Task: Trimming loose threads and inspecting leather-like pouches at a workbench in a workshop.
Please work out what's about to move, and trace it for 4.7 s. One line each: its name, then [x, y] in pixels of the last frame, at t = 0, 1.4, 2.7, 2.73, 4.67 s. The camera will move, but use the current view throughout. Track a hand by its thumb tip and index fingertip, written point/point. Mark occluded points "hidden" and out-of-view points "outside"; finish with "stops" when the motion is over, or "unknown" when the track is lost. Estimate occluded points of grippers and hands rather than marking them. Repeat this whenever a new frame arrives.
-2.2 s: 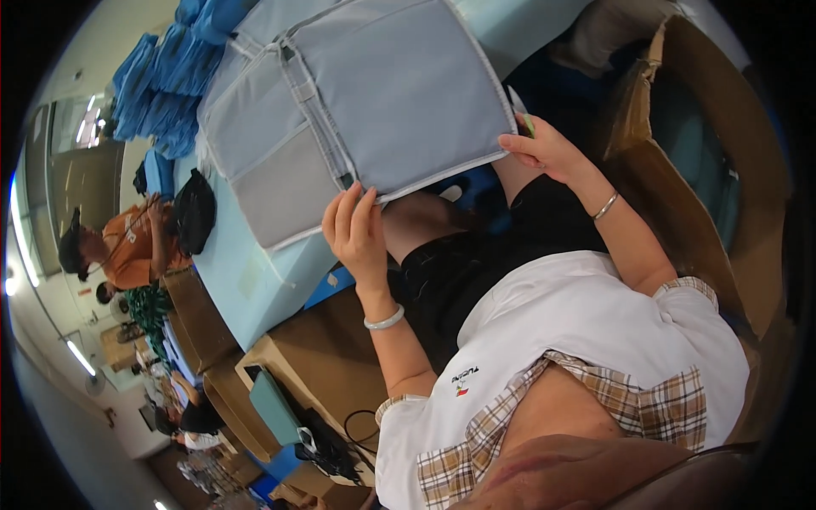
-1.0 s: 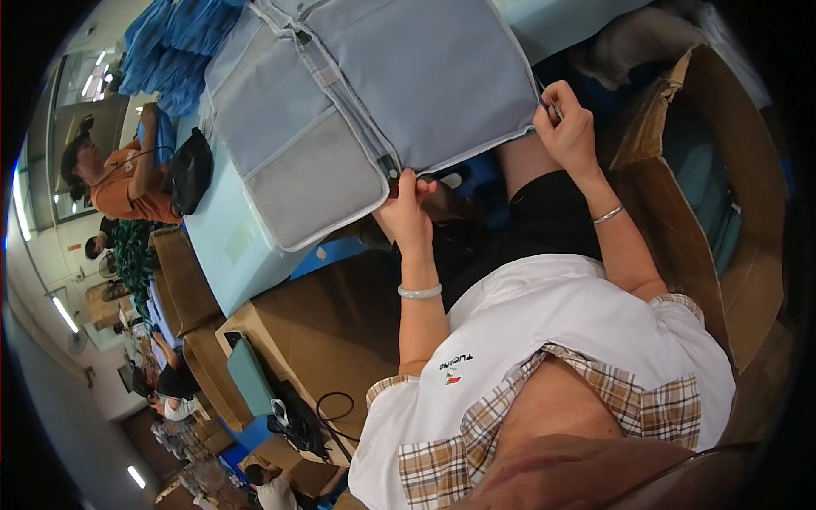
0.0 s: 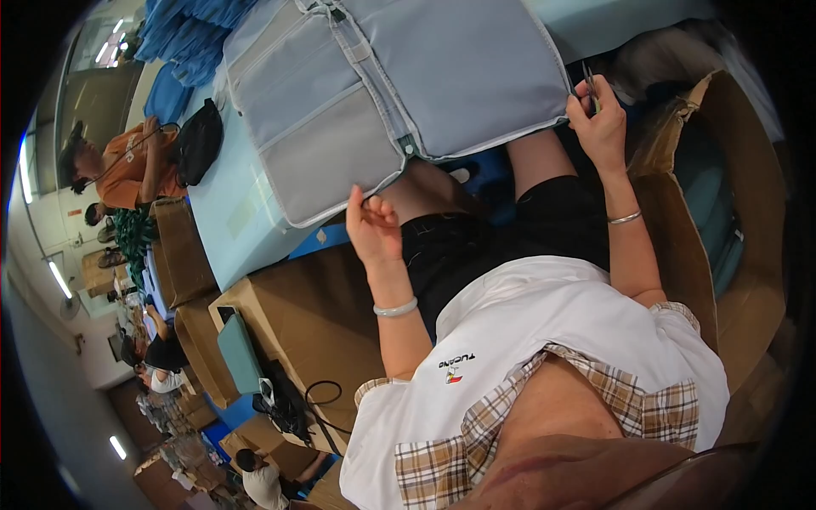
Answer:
small thread snips: [590, 88] [578, 81] outside outside hidden
left hand: [350, 189]/[358, 198] [317, 24]/[307, 24] [328, 24]/[320, 23] [329, 26]/[319, 24] [308, 33]/[295, 29]
right hand: [571, 96]/[580, 95] [568, 85]/[579, 84] outside outside unknown

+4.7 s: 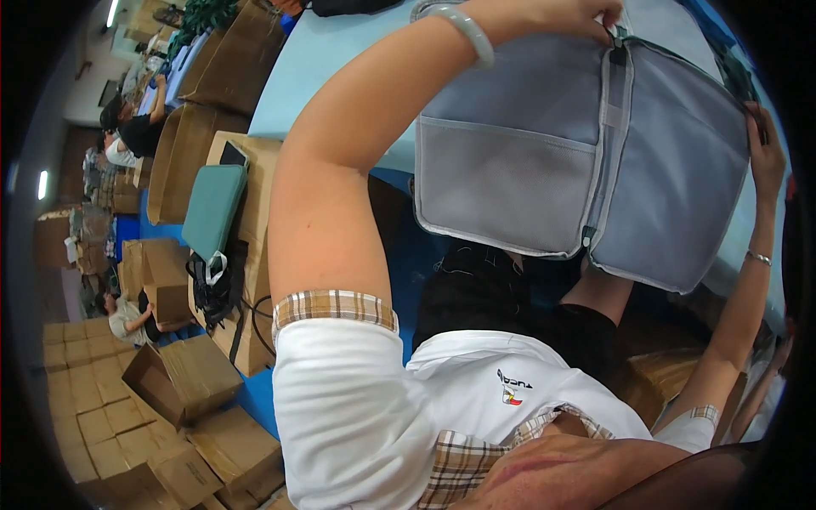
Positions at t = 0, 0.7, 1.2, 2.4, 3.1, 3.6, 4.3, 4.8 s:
teal zippered pouch with gray lining: [599, 153] [582, 150] [580, 153] [574, 142] [657, 194] [642, 194] [669, 221] [650, 190]
small thread snips: hidden [738, 108] [728, 109] [735, 253] [682, 299] [683, 298] [696, 336] [661, 305]
left hand: [598, 37]/[591, 19] [438, 28]/[439, 22] [436, 26]/[430, 20] [457, 207]/[430, 179] [616, 287]/[645, 273] [576, 167]/[566, 151] [610, 226]/[606, 224] [622, 227]/[615, 196]

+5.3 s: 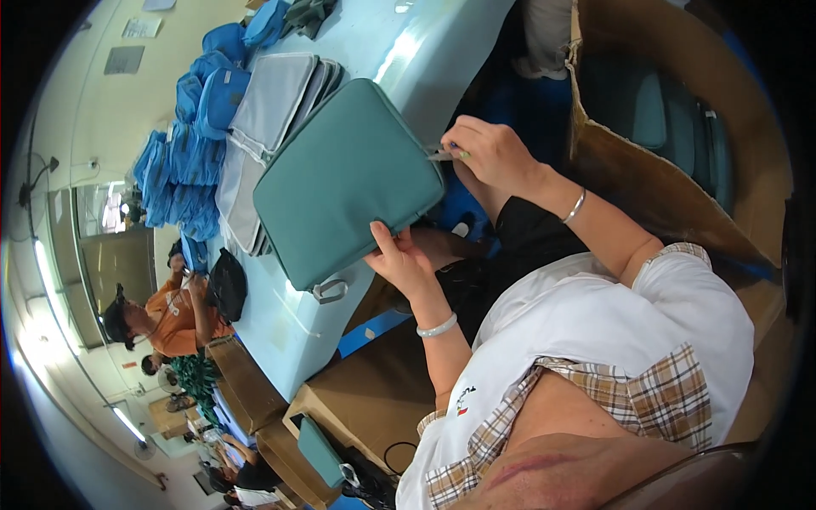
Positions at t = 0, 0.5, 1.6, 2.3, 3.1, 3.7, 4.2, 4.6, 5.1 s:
teal zippered pouch with gray lining: [347, 178] [343, 214] [342, 212] [339, 243] [339, 253] [348, 268] [291, 170] [311, 164] [312, 173]
small thread snips: [447, 154] [448, 140] [399, 193] [422, 183] [402, 151] [415, 196] [388, 167] stops
left hand: [373, 224]/[357, 216] [384, 254]/[370, 232] [353, 302]/[354, 282] [383, 270]/[384, 252] [377, 306]/[368, 287] [385, 295]/[382, 273] [315, 238]/[332, 237] [383, 214]/[363, 207] [378, 213]/[372, 214]
right hand: [457, 144]/[457, 142] [428, 151]/[435, 143] [399, 195]/[405, 184] [414, 194]/[420, 184] [392, 172]/[402, 162] [407, 205]/[412, 194] [383, 179]/[385, 168] [388, 180]/[389, 170] [400, 181]/[395, 156]

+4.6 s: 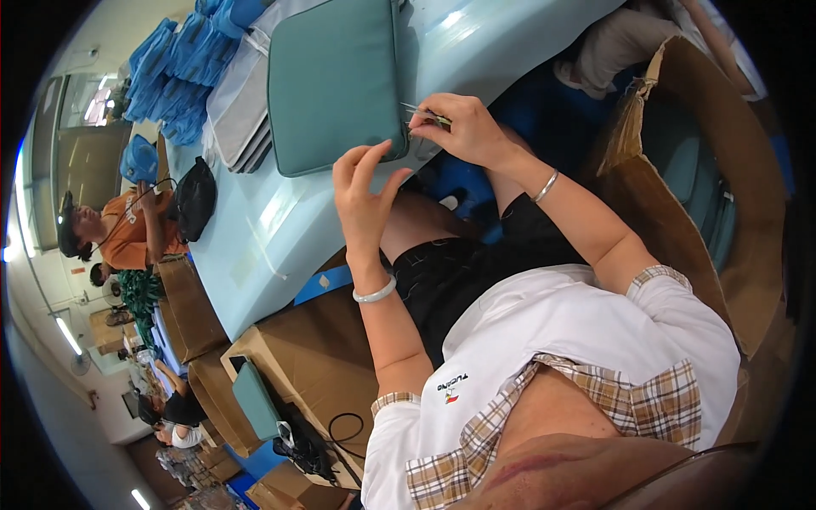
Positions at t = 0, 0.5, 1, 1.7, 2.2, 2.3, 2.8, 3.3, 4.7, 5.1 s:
small thread snips: [428, 115] [432, 117] [428, 149] [424, 151] [421, 152] [423, 151] [429, 129] [412, 107] [305, 162] [298, 140]
right hand: [418, 128]/[423, 118] [436, 133]/[438, 106] [435, 158]/[440, 141] [436, 155]/[442, 142] [437, 156]/[441, 142] [437, 155]/[441, 141] [418, 145]/[425, 115] [403, 125]/[409, 86] [315, 160]/[316, 147] [314, 146]/[313, 127]

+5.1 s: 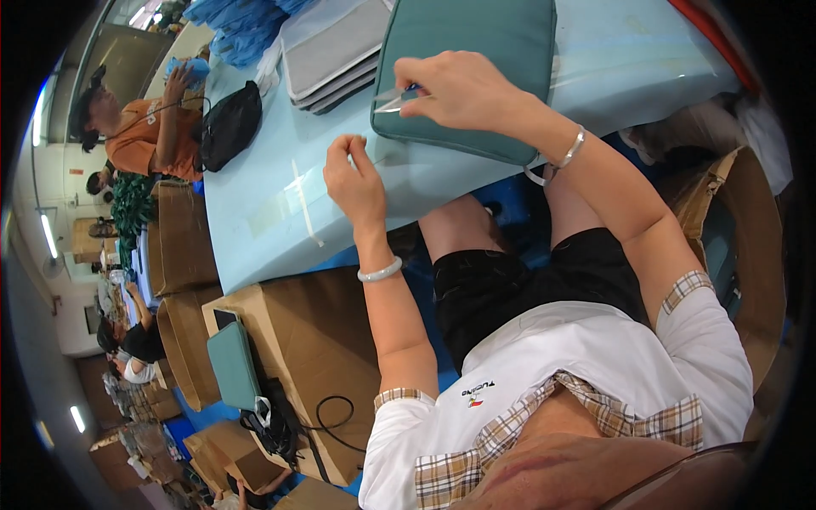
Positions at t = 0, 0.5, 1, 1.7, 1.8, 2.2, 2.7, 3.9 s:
teal zippered pouch with gray lining: [468, 66] [474, 56] [322, 28] [447, 91] [452, 90] [451, 87] [463, 99] [441, 100]
small thread snips: [399, 97] [595, 78] [614, 103] [563, 125] [568, 127] [557, 136] [584, 123] [569, 53]
left hand: [361, 143]/[360, 140] [488, 177]/[501, 137] [265, 152]/[262, 124] [424, 176]/[402, 156] [428, 176]/[404, 156] [431, 182]/[404, 164] [405, 188]/[418, 169] [437, 178]/[446, 176]
right hand: [416, 110]/[421, 91] [581, 84]/[581, 76] [601, 108]/[597, 98] [551, 124]/[547, 120] [553, 125]/[548, 119] [545, 139]/[543, 123] [570, 135]/[563, 117] [555, 64]/[538, 56]

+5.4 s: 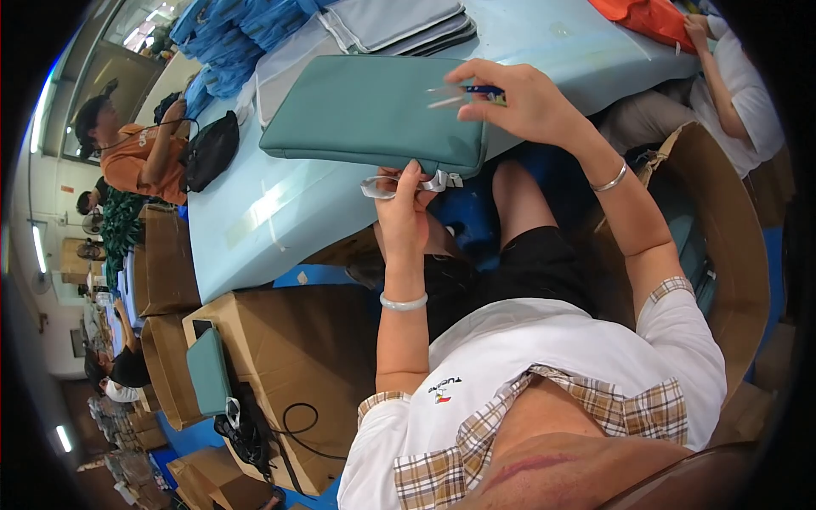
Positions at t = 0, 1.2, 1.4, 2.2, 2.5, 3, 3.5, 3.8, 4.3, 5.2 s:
teal zippered pouch with gray lining: [380, 112] [374, 108] [375, 108] [387, 115] [414, 123] [440, 136] [444, 145] [440, 148] [291, 94] [449, 134]
small thread snips: [469, 94] hidden hidden [507, 127] [535, 146] [560, 142] [569, 149] [563, 153] [596, 137] [533, 166]
left hand: [411, 165]/[409, 163] [423, 162]/[413, 158] [425, 164]/[416, 159] [432, 171]/[424, 161] [471, 179]/[467, 163] [397, 198]/[386, 180] [386, 221]/[375, 193] [378, 220]/[374, 198] [287, 229]/[273, 206] [405, 208]/[388, 174]
right hand: [464, 109]/[460, 80] [451, 149]/[460, 149] [454, 140]/[456, 137] [492, 141]/[494, 106] [509, 146]/[515, 113] [543, 155]/[543, 117] [549, 170]/[551, 125] [546, 176]/[547, 128] [579, 138]/[566, 115] [523, 167]/[513, 175]

